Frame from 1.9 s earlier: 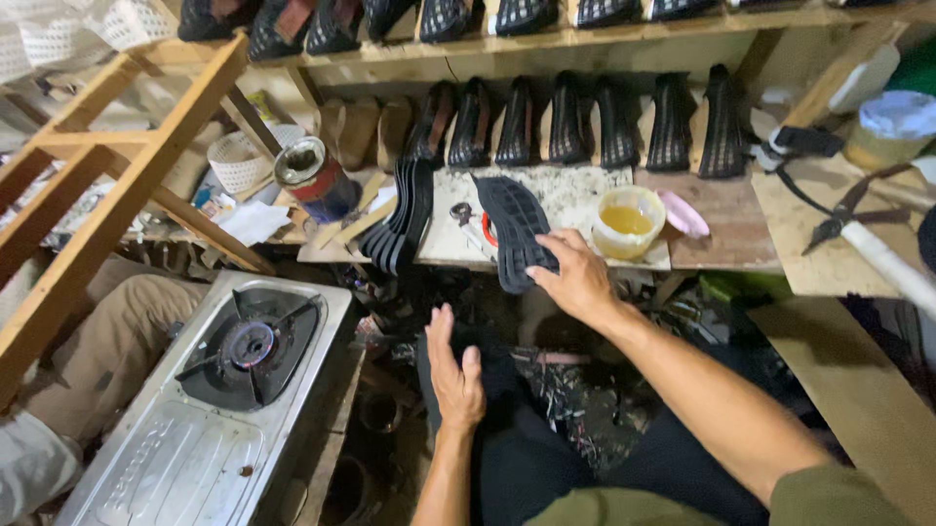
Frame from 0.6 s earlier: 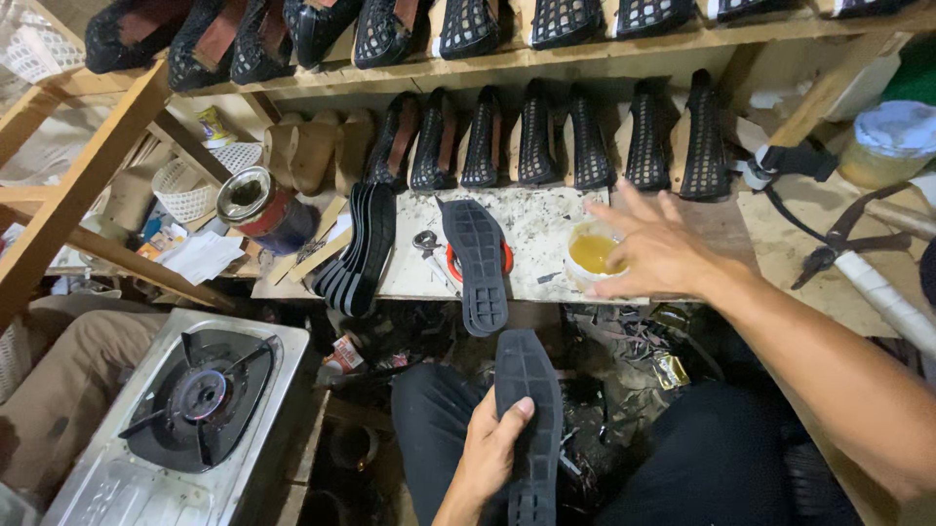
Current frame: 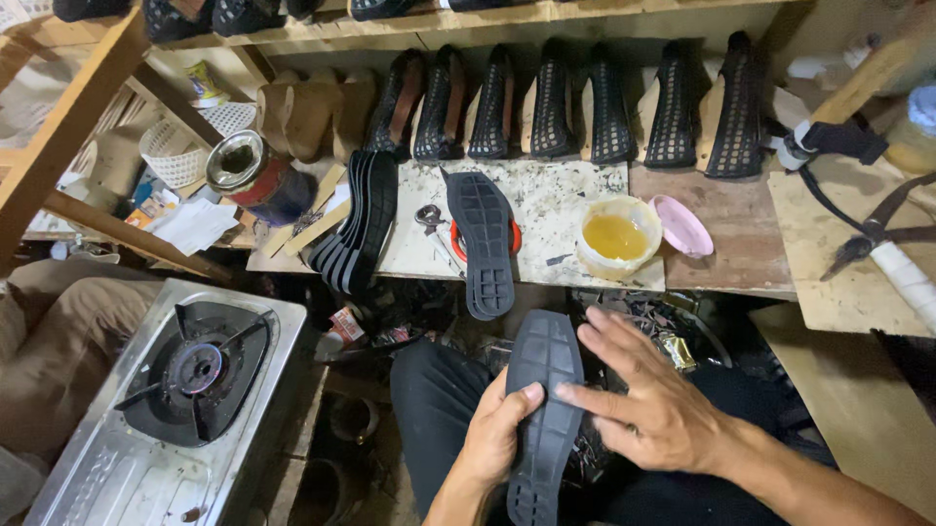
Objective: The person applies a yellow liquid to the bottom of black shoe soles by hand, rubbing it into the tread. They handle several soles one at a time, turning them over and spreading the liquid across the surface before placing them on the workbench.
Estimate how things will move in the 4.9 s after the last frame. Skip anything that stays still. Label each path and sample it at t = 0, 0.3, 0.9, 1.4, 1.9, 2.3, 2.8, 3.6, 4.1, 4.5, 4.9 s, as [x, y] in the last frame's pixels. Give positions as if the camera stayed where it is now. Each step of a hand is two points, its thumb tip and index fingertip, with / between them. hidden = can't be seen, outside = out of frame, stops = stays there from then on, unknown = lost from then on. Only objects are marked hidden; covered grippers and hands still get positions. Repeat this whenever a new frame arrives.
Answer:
black rubber shoe sole: [543, 421] [564, 433] [557, 392] [547, 403] [530, 393] [527, 405] [543, 384] [495, 340] [569, 437] [557, 405] [534, 420]
left hand: [535, 391]/[552, 362] [555, 416]/[577, 385] [562, 418]/[567, 378] [550, 429]/[561, 381] [542, 439]/[548, 372] [539, 462]/[544, 385] [549, 441]/[560, 368] [517, 366]/[501, 326] [500, 412]/[533, 388] [548, 420]/[552, 367] [522, 419]/[526, 361]
right hand: [598, 413]/[562, 383] [629, 375]/[594, 351] [600, 426]/[587, 385] [607, 420]/[580, 419] [615, 303]/[609, 267] [610, 272]/[626, 247] [614, 431]/[569, 425] [592, 433]/[564, 415] [624, 369]/[616, 299] [585, 283]/[590, 240] [619, 274]/[632, 251]

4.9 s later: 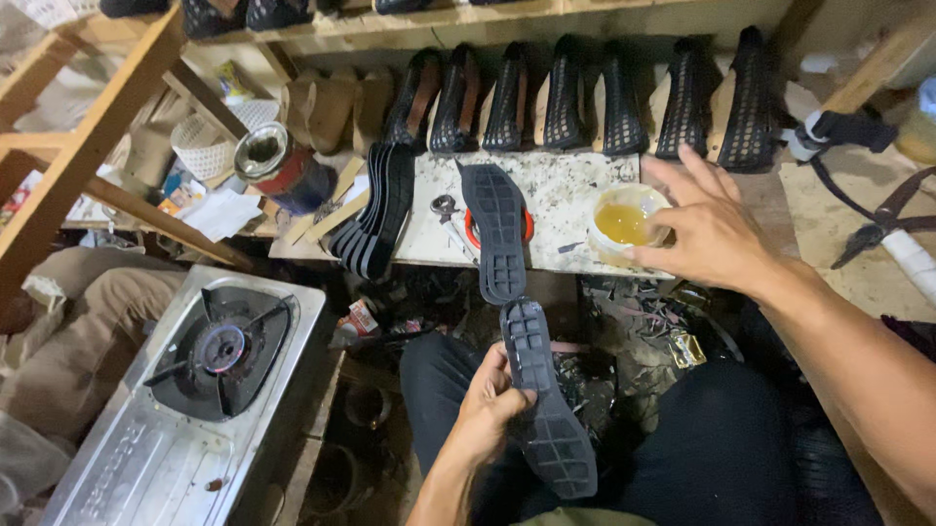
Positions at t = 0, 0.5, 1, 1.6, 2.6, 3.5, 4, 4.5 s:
black rubber shoe sole: [544, 402] [578, 410] [571, 398] [568, 387] [551, 349] [544, 347] [535, 431] [526, 418]
left hand: [532, 400]/[537, 346] [557, 398]/[570, 339] [558, 396]/[561, 337] [570, 424]/[572, 356] [557, 401]/[556, 329] [558, 421]/[545, 349] [454, 397]/[551, 365] [439, 389]/[537, 348]
right hand: [629, 262]/[643, 240] [624, 378]/[579, 354] [623, 387]/[585, 374] [622, 399]/[588, 371] [622, 401]/[591, 396] [610, 381]/[604, 308] [599, 274]/[605, 233] [638, 295]/[637, 295]

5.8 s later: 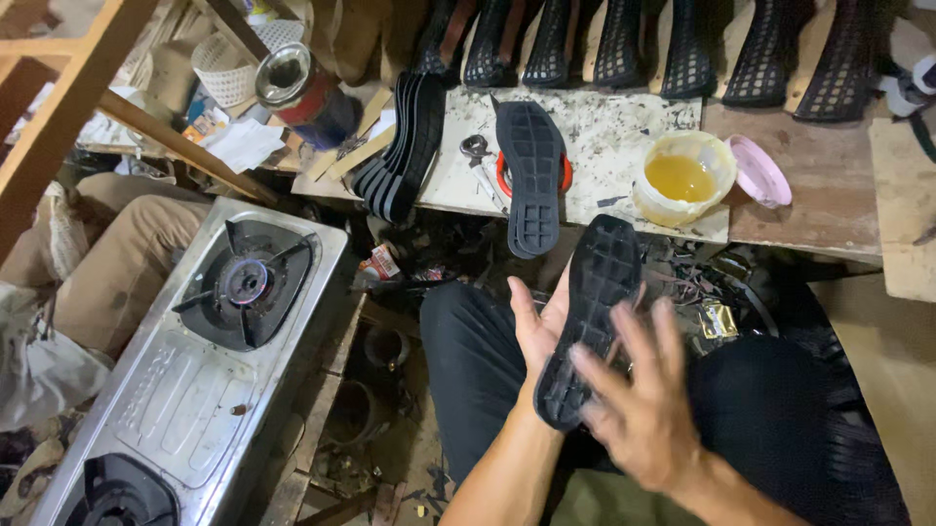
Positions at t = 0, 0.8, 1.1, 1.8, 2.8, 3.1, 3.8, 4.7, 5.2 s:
black rubber shoe sole: [589, 316] [626, 366] [648, 348] hidden hidden hidden hidden hidden hidden
black rubber shoe sole: [531, 172] [531, 172] [531, 172] [531, 172] [531, 172] [531, 172] [552, 224] [542, 338] [575, 375]
left hand: [504, 279]/[594, 243] [495, 334]/[459, 273] [467, 299]/[422, 251] [478, 293]/[439, 251] [491, 290]/[455, 250] [486, 282]/[452, 244] [475, 283]/[492, 249] [539, 336]/[554, 325] [575, 354]/[599, 333]
right hand: [589, 412]/[578, 366] [677, 459]/[687, 384] [695, 405]/[713, 353] [665, 190]/[688, 164] [630, 248]/[628, 235] [570, 309]/[570, 278] [568, 288]/[565, 238] [696, 214]/[723, 215] [659, 364]/[615, 334]

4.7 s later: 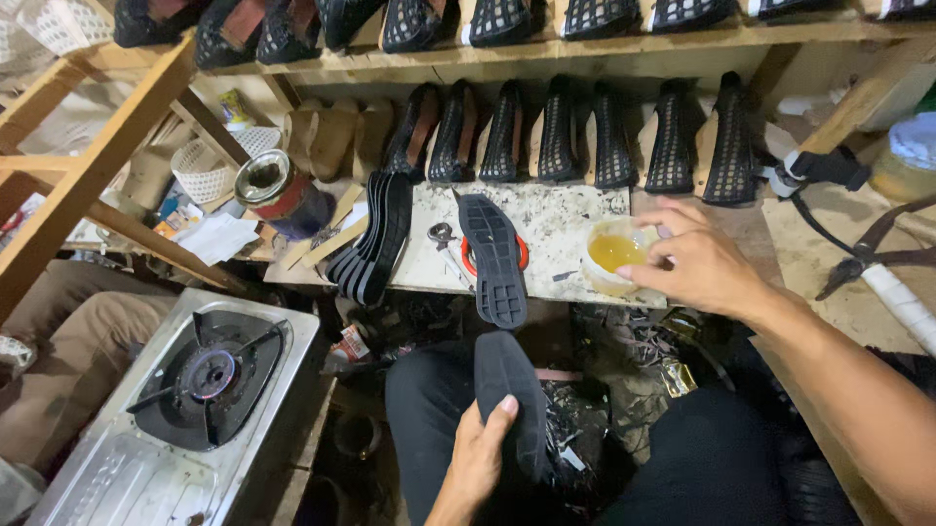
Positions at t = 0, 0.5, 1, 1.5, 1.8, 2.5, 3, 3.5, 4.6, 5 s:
black rubber shoe sole: [512, 406] [545, 439] [541, 429] [545, 420] [557, 427] [544, 397] [516, 357] [583, 441] [563, 412] [578, 427]
left hand: [508, 403]/[522, 392] [541, 417]/[561, 395] [532, 400]/[544, 379] [553, 442]/[558, 388] [558, 455]/[567, 401] [547, 424]/[552, 368] [555, 405]/[540, 358] [538, 460]/[565, 418] [558, 421]/[562, 374] [574, 445]/[582, 401]
right hand: [628, 284]/[651, 283] [615, 420]/[573, 394] [618, 449]/[583, 435] [610, 439]/[582, 406] [611, 426]/[578, 395] [610, 434]/[583, 428] [605, 439]/[584, 410] [616, 392]/[590, 335] [610, 397]/[581, 363] [644, 359]/[602, 339]

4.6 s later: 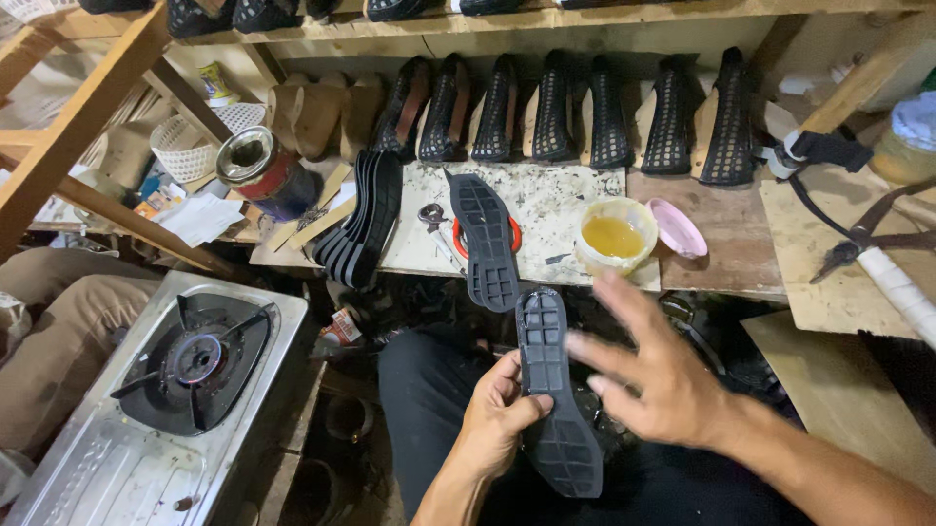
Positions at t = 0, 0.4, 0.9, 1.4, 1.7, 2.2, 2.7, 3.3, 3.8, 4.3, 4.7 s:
black rubber shoe sole: [554, 394] [571, 410] [554, 381] [556, 401] [551, 401] [533, 347] [509, 335] [529, 446] [508, 431] [539, 427] [537, 428]
left hand: [549, 404]/[554, 357] [565, 428]/[574, 384] [553, 403]/[554, 351] [548, 444]/[556, 373] [544, 439]/[553, 364] [543, 392]/[534, 323] [548, 384]/[519, 324] [455, 402]/[551, 376] [426, 404]/[521, 361] [451, 392]/[553, 351] [450, 391]/[551, 349]
right hand: [602, 380]/[573, 346] [637, 342]/[595, 322] [599, 418]/[582, 381] [599, 404]/[567, 384] [608, 396]/[577, 386] [604, 398]/[571, 386] [595, 397]/[578, 361] [578, 299]/[576, 248] [613, 282]/[626, 282] [604, 394]/[572, 359] [576, 408]/[555, 375]

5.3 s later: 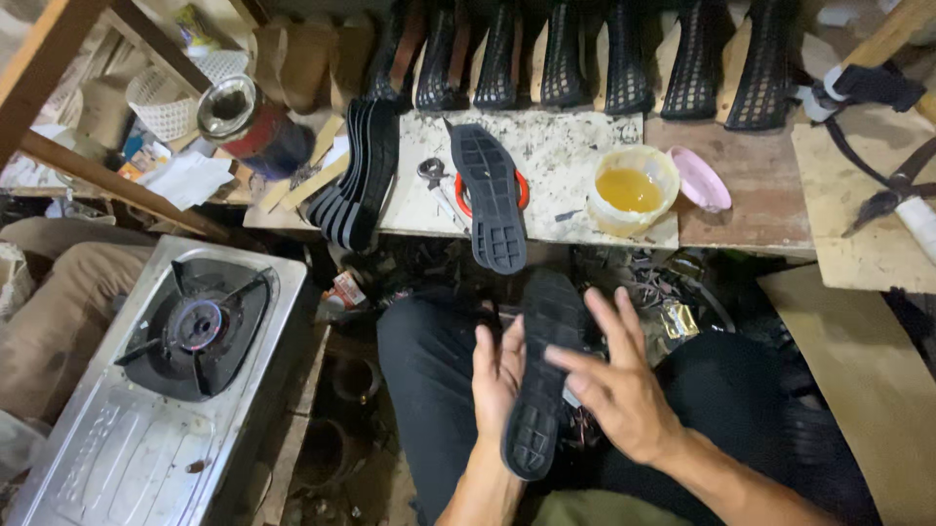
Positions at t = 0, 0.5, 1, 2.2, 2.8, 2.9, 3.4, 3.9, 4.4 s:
black rubber shoe sole: [544, 371] [552, 342] [526, 330] [603, 374] hidden hidden hidden hidden hidden
left hand: [474, 325]/[547, 301] [454, 328]/[543, 285] [429, 328]/[505, 272] [404, 330]/[379, 286] [415, 300]/[398, 275] [413, 298]/[398, 276] [419, 297]/[412, 280] [425, 290]/[419, 276] [424, 290]/[416, 277]
right hand: [568, 390]/[552, 363] [568, 427]/[546, 380] [564, 472]/[539, 435] [661, 421]/[658, 372] [577, 190]/[592, 168] [572, 162]/[586, 144] [572, 165]/[581, 155] [590, 239]/[572, 220] [568, 322]/[552, 293]

